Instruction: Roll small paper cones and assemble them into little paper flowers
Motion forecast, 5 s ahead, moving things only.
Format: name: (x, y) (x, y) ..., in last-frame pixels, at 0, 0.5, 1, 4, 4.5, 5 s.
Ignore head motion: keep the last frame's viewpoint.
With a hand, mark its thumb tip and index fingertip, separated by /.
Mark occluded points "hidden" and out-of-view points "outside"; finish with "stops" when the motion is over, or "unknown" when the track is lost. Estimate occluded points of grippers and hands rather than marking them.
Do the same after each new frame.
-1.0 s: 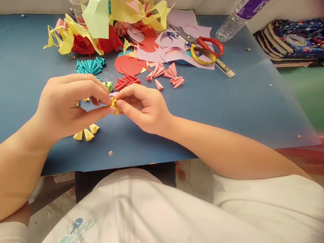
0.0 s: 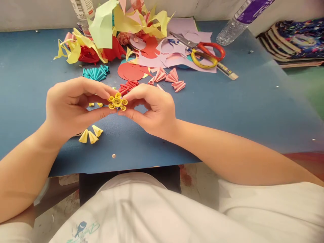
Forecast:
yellow paper flower: (117, 102) (121, 110) (121, 107) (112, 114) stops
yellow paper cone: (97, 131) (97, 131) (97, 131) (104, 141) (106, 143) (113, 149)
yellow paper cone: (93, 138) (93, 138) (93, 138) (93, 138) (99, 142) (102, 140)
yellow paper cone: (84, 137) (84, 137) (84, 137) (84, 137) (93, 143) (92, 144)
left hand: (186, 115)/(171, 60) (195, 120)/(178, 67) (116, 112)/(119, 112) (76, 128)/(74, 127) (101, 141)/(102, 136) unknown
right hand: (124, 113)/(120, 105) (123, 113)/(120, 109) (125, 111)/(118, 107) (110, 144)/(101, 143) (105, 150)/(111, 146) (109, 121)/(115, 119)

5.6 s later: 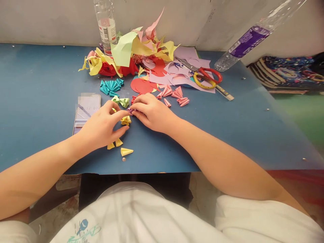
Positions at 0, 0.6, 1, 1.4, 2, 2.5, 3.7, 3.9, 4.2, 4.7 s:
yellow paper flower: (126, 120) (126, 113) stops
purple paper flower cluster: (131, 111) (138, 115) stops
yellow paper cone: (126, 152) (126, 152) (126, 152) (126, 152) (126, 151) (127, 130) (122, 116) (127, 121) (130, 123) (133, 130)
yellow paper cone: (118, 142) (118, 142) (118, 142) (118, 142) (118, 142) (118, 142) hidden hidden (129, 140) (130, 134)
left hand: (123, 124)/(128, 118) (125, 116)/(127, 112) (117, 106)/(117, 98) (119, 108)/(122, 102) (93, 93)/(97, 92) (117, 126)/(117, 127) (128, 117)/(120, 116) (131, 125)/(125, 121) (136, 123)/(125, 121) (143, 134)/(129, 130)
right hand: (134, 110)/(128, 111) (139, 106)/(134, 111) (141, 101)/(139, 103) (138, 103)/(135, 108) (123, 152)/(128, 148) (125, 138)/(131, 136) (126, 137)/(122, 144) (131, 135)/(127, 143) (134, 133)/(127, 139) (134, 126)/(129, 128)

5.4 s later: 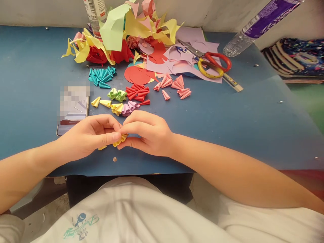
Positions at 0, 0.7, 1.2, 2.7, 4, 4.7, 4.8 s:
left hand: (136, 138)/(118, 136) (138, 145)/(119, 140) (133, 150)/(116, 144) (125, 134)/(119, 138) (116, 133)/(117, 137) stops
right hand: (117, 138)/(118, 134) (93, 179)/(95, 141) (117, 139)/(117, 140) (127, 124)/(113, 125) (124, 130)/(113, 131) (124, 130)/(119, 132) (123, 131)/(120, 133)

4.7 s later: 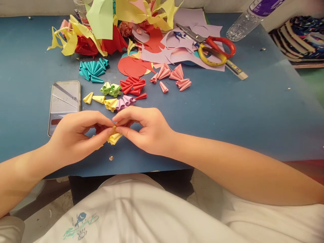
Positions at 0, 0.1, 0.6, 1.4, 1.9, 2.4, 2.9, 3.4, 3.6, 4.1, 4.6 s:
yellow paper cone: (114, 136) (114, 137) (112, 140) (112, 142) (112, 140) (111, 126) (111, 128) (110, 128) (109, 128) (111, 131) (115, 129)
left hand: (112, 131)/(112, 133) (112, 132)/(111, 133) (113, 133)/(113, 137) (119, 136)/(114, 139) (115, 136)/(114, 138) (121, 133)/(110, 121) (118, 137)/(117, 125) (128, 132)/(118, 131) (128, 133)/(116, 132) (123, 135)/(115, 138) (131, 138)/(114, 134)
right hand: (118, 128)/(113, 130) (118, 129)/(114, 132) (115, 135)/(116, 135) (117, 134)/(119, 137) (118, 136)/(125, 138) (118, 128)/(116, 131) (119, 127)/(117, 133) (119, 126)/(116, 138) (121, 124)/(115, 136) (122, 128)/(114, 141) (123, 130)/(114, 136)

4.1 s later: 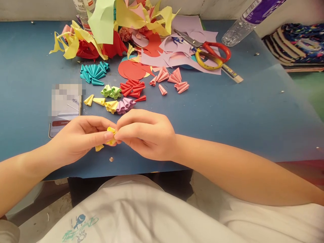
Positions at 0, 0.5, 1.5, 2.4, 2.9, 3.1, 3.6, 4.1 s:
yellow paper cone: (111, 132) (116, 130) (112, 126) (117, 130) (114, 127) (115, 126) (116, 135) (117, 133)
yellow paper cone: (111, 140) (116, 138) (113, 131) (119, 133) (114, 131) (115, 130) (116, 139) (117, 139)
left hand: (123, 136)/(115, 139) (131, 139)/(115, 135) (118, 128)/(118, 120) (128, 140)/(110, 137) (114, 124)/(116, 121) (116, 124)/(116, 124) (125, 145)/(114, 141) (122, 136)/(114, 139)
right hand: (123, 130)/(115, 142) (123, 132)/(115, 137) (91, 162)/(98, 140) (115, 132)/(120, 136) (121, 125)/(116, 122) (121, 125)/(118, 117) (119, 127)/(114, 130) (123, 126)/(114, 129)

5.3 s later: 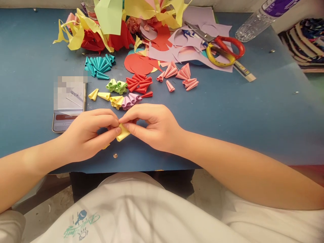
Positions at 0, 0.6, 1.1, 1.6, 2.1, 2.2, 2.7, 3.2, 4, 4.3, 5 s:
yellow paper cone: (123, 131) (122, 133) (122, 136) (119, 134) (120, 136) (120, 136) (117, 136) (116, 125) (119, 128) (118, 130) (123, 109)
yellow paper cone: (123, 136) (122, 136) (122, 139) (119, 136) (120, 140) (120, 140) (117, 138) (116, 131) (121, 131) (120, 130) (122, 112)
left hand: (126, 130)/(112, 140) (122, 129)/(113, 139) (121, 129)/(115, 140) (117, 126)/(114, 138) (120, 132)/(116, 140) (120, 132)/(116, 140) (123, 130)/(116, 137) (126, 131)/(121, 127) (132, 132)/(120, 132) (131, 137)/(124, 132) (110, 92)/(103, 91)
right hand: (123, 124)/(117, 127) (122, 127)/(119, 130) (117, 142)/(118, 128) (118, 135)/(120, 134) (126, 139)/(129, 137) (126, 139)/(129, 137) (125, 135)/(131, 138) (121, 132)/(114, 132) (119, 135)/(121, 137) (120, 131)/(123, 137) (117, 99)/(131, 105)

